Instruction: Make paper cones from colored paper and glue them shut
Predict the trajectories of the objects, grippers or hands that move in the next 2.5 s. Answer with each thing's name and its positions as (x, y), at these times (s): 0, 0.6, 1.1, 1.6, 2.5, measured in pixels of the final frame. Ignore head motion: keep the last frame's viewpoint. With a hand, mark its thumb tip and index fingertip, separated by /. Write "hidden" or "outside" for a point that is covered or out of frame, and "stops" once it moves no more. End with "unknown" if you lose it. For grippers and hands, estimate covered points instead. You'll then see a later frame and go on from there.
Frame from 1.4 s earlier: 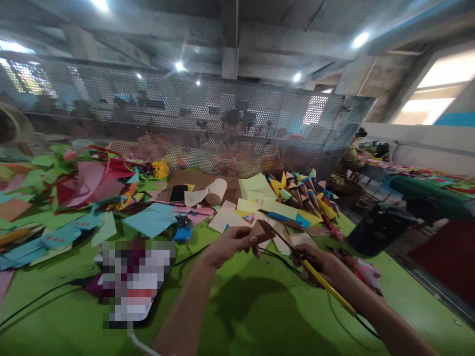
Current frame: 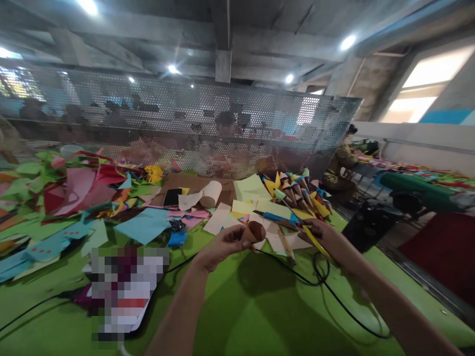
brown paper cone: (254, 232) (244, 223) (239, 220) (236, 219) (221, 217)
yellow-handled scissors: (307, 233) (305, 221) stops
left hand: (254, 243)/(256, 237) (248, 233)/(249, 221) (245, 229)/(245, 217) (242, 226)/(243, 214) (226, 223)/(223, 223)
right hand: (298, 233)/(296, 225) (301, 216)/(303, 212) (311, 220)/(304, 214) unknown

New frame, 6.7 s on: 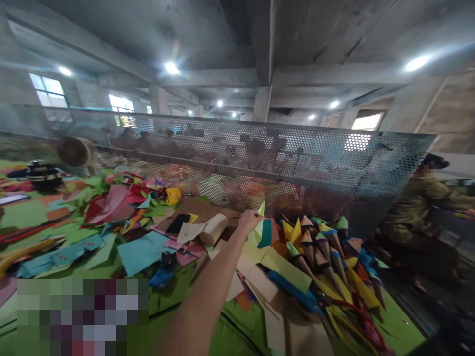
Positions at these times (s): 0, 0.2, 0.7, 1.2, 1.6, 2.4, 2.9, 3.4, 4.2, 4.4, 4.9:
light green paper sheet: (258, 225) (256, 216) (269, 211) (253, 231) (245, 253) outside outside outside outside outside outside
left hand: (263, 216)/(260, 213) (263, 207)/(261, 208) (276, 171)/(276, 175) (241, 195)/(243, 193) (212, 305)/(221, 308) outside outside/(166, 333) outside outside outside outside

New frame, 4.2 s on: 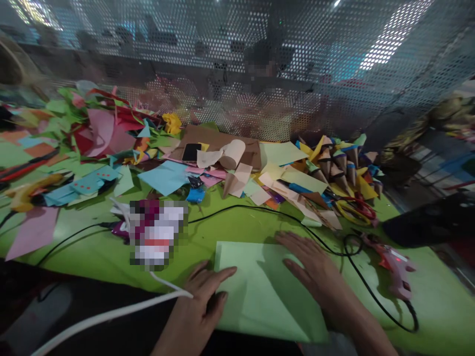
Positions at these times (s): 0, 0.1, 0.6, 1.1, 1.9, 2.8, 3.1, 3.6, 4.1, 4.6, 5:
light green paper sheet: (266, 289) (266, 289) (258, 281) (257, 274) (260, 262) (252, 272) (256, 275) (256, 276) (259, 278) (267, 282) (264, 283)
left hand: (217, 291)/(235, 270) (219, 288)/(237, 269) (217, 279)/(231, 255) (230, 294)/(229, 261) (212, 290)/(229, 267) (229, 304)/(231, 261) (228, 305)/(231, 266) (232, 292)/(231, 263) (241, 284)/(236, 250) (239, 292)/(237, 249) (230, 264)/(217, 223)
right hand: (284, 262)/(276, 239) (292, 259)/(288, 235) (275, 297)/(261, 265) (278, 293)/(265, 265) (283, 277)/(272, 248) unknown

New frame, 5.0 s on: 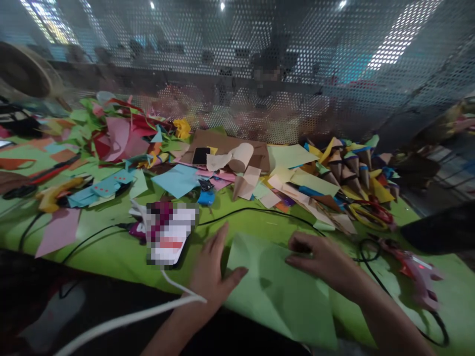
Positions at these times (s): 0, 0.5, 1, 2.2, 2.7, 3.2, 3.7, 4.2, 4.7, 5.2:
light green paper sheet: (278, 287) (282, 281) (281, 281) (272, 275) (276, 273) (270, 272) (271, 271) (264, 276) (265, 275) (268, 274)
left hand: (243, 266)/(229, 225) (254, 242)/(249, 252) (254, 242)/(252, 247) (238, 251)/(242, 221) (267, 291)/(271, 254) (267, 292)/(273, 254) (268, 286)/(270, 254) (275, 243)/(270, 234) (273, 240)/(269, 234) (272, 247)/(272, 238)
right hand: (289, 257)/(296, 257) (299, 256)/(299, 251) (297, 250)/(301, 250) (281, 242)/(277, 240) (282, 242)/(276, 229) (295, 289)/(285, 260) stops

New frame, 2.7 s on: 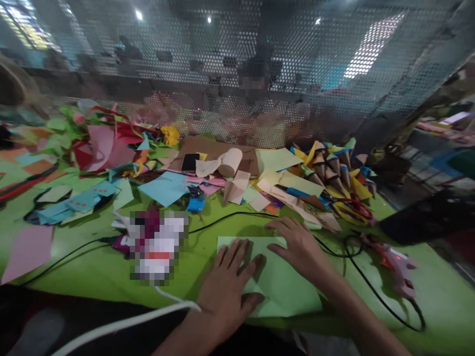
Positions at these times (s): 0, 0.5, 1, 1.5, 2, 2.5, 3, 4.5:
light green paper sheet: (267, 277) (262, 277) (263, 275) (256, 281) (257, 280) (260, 279) (264, 273) (256, 251)
left hand: (259, 297)/(262, 258) (259, 297)/(264, 258) (259, 291)/(260, 258) (265, 246)/(260, 238) (264, 244)/(260, 238) (263, 250)/(263, 241) (264, 299)/(270, 265) (233, 287)/(249, 265)
right hand: (272, 244)/(266, 232) (287, 291)/(276, 263) (289, 292)/(278, 263) (288, 293)/(277, 264) (287, 291)/(276, 265) (289, 290)/(277, 264) (291, 287)/(284, 257) (316, 316)/(313, 276)

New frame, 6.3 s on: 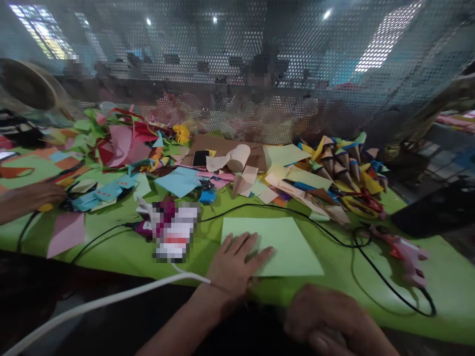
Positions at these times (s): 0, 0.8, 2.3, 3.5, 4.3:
light green paper sheet: (269, 246) (268, 254) (260, 244) stops
blue utility knife: (310, 190) (310, 190) (318, 189) (376, 309) (379, 316)
left hand: (259, 276)/(271, 250) (253, 297)/(269, 265) (259, 272)/(283, 265) (286, 271)/(301, 254) (284, 268)/(302, 255)
right hand: (299, 320)/(288, 322) (299, 303)/(285, 275) (342, 196)/(341, 194) (386, 330)/(368, 295) (387, 334)/(365, 300)

